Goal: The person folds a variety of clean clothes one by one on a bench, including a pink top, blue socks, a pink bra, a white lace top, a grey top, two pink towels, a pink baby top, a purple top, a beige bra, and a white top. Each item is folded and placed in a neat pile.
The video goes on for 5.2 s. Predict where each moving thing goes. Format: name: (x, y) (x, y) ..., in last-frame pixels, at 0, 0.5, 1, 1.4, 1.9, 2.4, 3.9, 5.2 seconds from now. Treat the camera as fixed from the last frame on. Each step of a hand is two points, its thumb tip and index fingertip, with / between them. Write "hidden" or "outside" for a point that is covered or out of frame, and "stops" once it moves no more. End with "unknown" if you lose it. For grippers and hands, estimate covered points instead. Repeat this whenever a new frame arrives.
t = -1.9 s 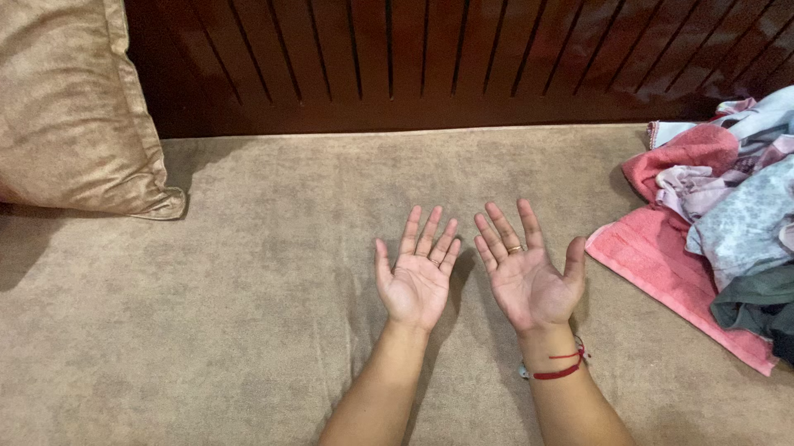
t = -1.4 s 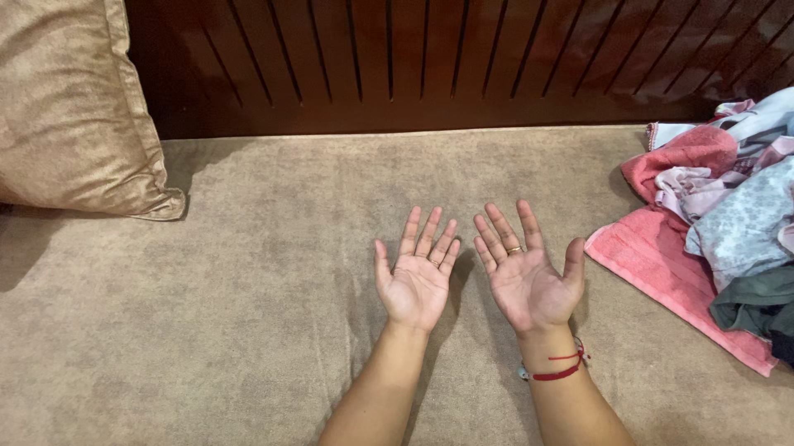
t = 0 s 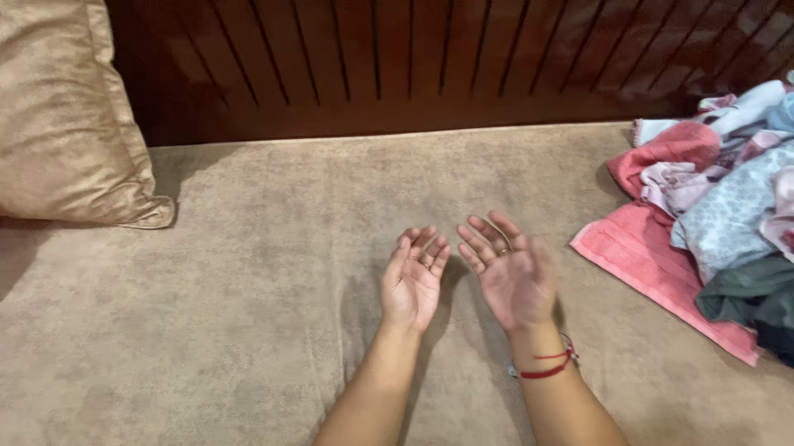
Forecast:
pink and white sleeveless top: hidden outside outside outside outside outside (426, 248) (429, 267)
left hand: (401, 241)/(415, 231) (604, 250)/(602, 244) outside outside outside outside (283, 247)/(252, 239) (357, 255)/(354, 250)
right hand: (539, 239)/(494, 215) (627, 254)/(631, 250) outside outside outside outside (556, 237)/(569, 227) (544, 220)/(543, 217)

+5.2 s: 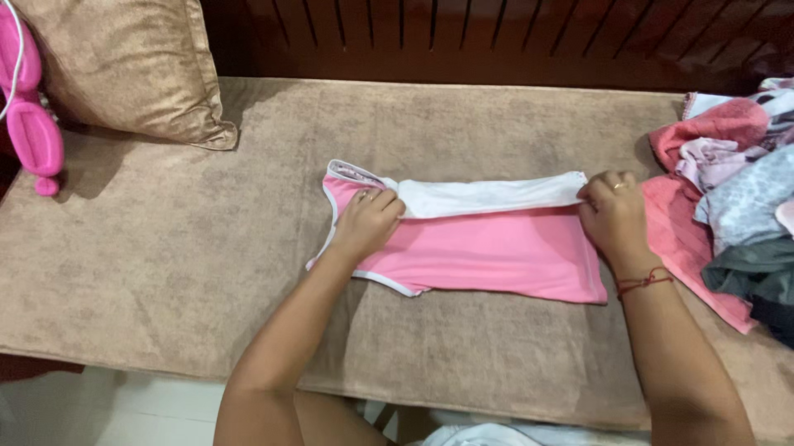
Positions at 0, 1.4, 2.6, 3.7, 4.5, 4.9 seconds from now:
pink and white sleeveless top: (465, 235) (453, 219) (368, 214) (296, 130) (306, 159) (306, 159)
left hand: (398, 218)/(396, 212) (469, 233)/(457, 189) (380, 202)/(367, 193) (288, 122)/(289, 103) (575, 181)/(576, 145) outside
right hand: (585, 203)/(584, 199) (549, 207)/(588, 201) (409, 201)/(420, 187) (306, 145)/(305, 109) (574, 192)/(589, 154) outside

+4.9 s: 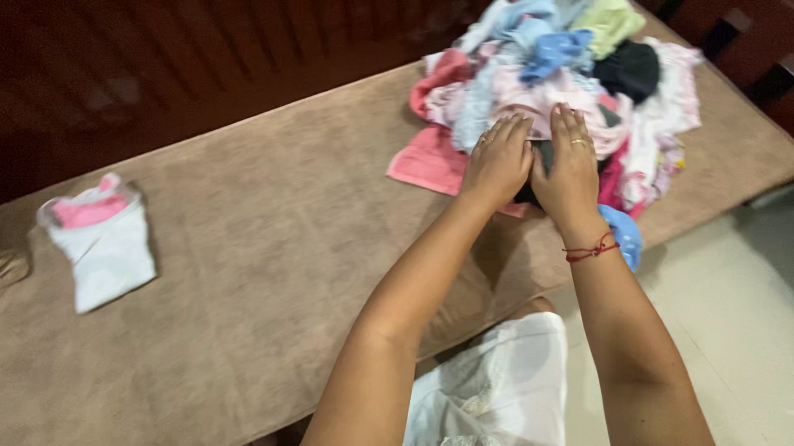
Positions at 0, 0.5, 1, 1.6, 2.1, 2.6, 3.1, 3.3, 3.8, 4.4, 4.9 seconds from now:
blue polka-dot sock: (623, 235) (584, 209) (577, 147) (460, 193) (333, 248) (316, 244) (304, 245) (303, 245) (303, 249) (307, 238) (322, 236)
blue polka-dot sock: (556, 53) (556, 53) (543, 62) (386, 219) (316, 249) (322, 244) (312, 243) (312, 243) (311, 245) (318, 232) (334, 229)
left hand: (527, 147)/(526, 119) (570, 171)/(571, 157) (531, 91)/(524, 70) (388, 173)/(371, 176) (295, 228)/(281, 213) (300, 228)/(277, 216) (300, 236)/(271, 222) (298, 235)/(266, 225) (307, 246)/(318, 245) (303, 243)/(311, 237) (306, 247)/(305, 227)
right hand: (536, 150)/(555, 107) (584, 208)/(595, 196) (589, 115)/(596, 106) (453, 156)/(452, 147) (321, 218)/(317, 212) (308, 216)/(309, 210) (317, 293)/(303, 275) (322, 288)/(303, 270) (323, 288)/(305, 279) (312, 277)/(305, 254) (331, 238)/(326, 220)

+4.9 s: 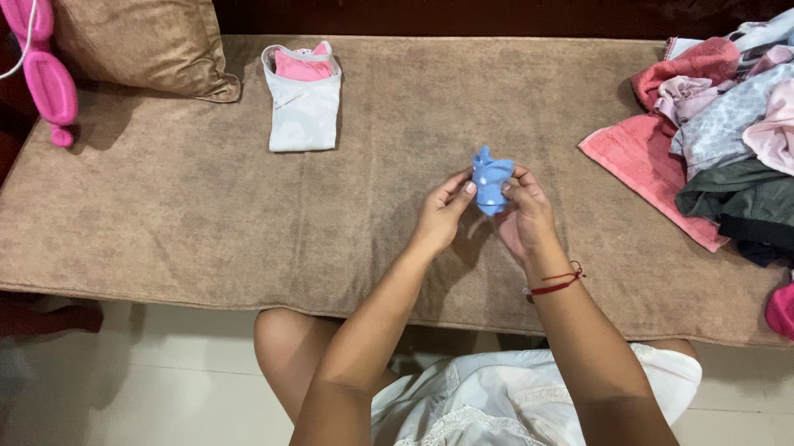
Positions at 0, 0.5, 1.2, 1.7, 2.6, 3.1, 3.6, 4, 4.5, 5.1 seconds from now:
blue polka-dot sock: (490, 181) (493, 185) (496, 186) (484, 195) (461, 186) (414, 170) (373, 68) stops
blue polka-dot sock: (490, 181) (490, 185) (492, 186) (482, 193) (461, 186) (414, 170) (373, 68) stops
pale pink underwear: (773, 130) (773, 130) (773, 130) (773, 130) (773, 130) (773, 130) (773, 130) (773, 130) (773, 130) outside
left hand: (474, 184)/(475, 166) (471, 188)/(460, 179) (446, 185)/(470, 184) (461, 193)/(467, 192) (476, 192)/(465, 173) (416, 148)/(416, 147) (365, 52)/(354, 59) (362, 53)/(355, 47) (678, 119)/(668, 114) (758, 192)/(779, 165)
right hand: (502, 187)/(503, 168) (509, 177)/(499, 163) (521, 178)/(527, 166) (512, 179)/(518, 167) (471, 196)/(462, 197) (440, 158)/(434, 163) (388, 93)/(382, 64) (391, 100)/(386, 61) (677, 143)/(710, 119) outside

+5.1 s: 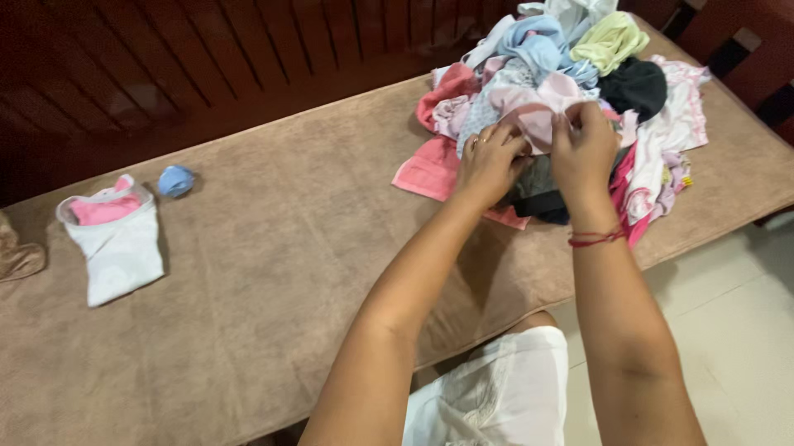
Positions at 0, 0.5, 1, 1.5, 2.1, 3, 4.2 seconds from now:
pale pink underwear: (546, 111) (451, 152) (311, 208) (250, 244) (231, 212) (290, 244) (285, 222)
left hand: (526, 167)/(527, 142) (402, 205)/(403, 169) (241, 212)/(233, 208) (204, 174)/(209, 192) (129, 202)/(114, 213) (240, 297)/(240, 294) (313, 238)/(310, 226)
right hand: (554, 116)/(567, 118) (498, 55)/(522, 38) (408, 165)/(411, 138) (328, 154)/(326, 162) (393, 137)/(401, 129) (397, 226)/(404, 216) (345, 229)/(343, 214)

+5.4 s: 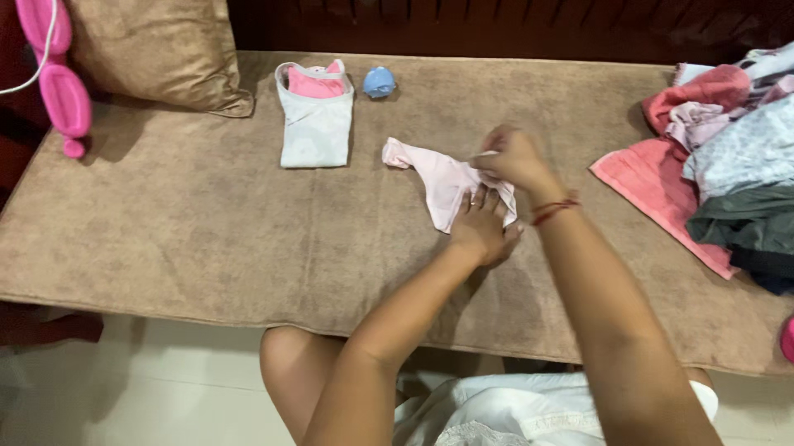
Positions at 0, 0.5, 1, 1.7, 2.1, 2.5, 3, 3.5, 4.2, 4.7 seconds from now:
pale pink underwear: (454, 183) (451, 190) (483, 203) (482, 174) (475, 165) (496, 147) (490, 164) (479, 175) (493, 191) (506, 193)
left hand: (517, 231)/(499, 198) (402, 168)/(379, 137) (490, 188)/(494, 158) (468, 164)/(457, 150) (479, 187)/(481, 170) (489, 162)/(480, 166) (475, 159)/(489, 151) (462, 176)/(450, 161) (453, 162)/(474, 160) (475, 179)/(491, 182)
right hand: (476, 163)/(489, 147) (469, 193)/(455, 174) (488, 217)/(483, 206) (506, 169)/(515, 163) (493, 192)/(493, 167) (497, 168)/(512, 167) (517, 160)/(512, 163) (505, 184)/(527, 167) (541, 164)/(518, 165) (543, 174)/(522, 165)

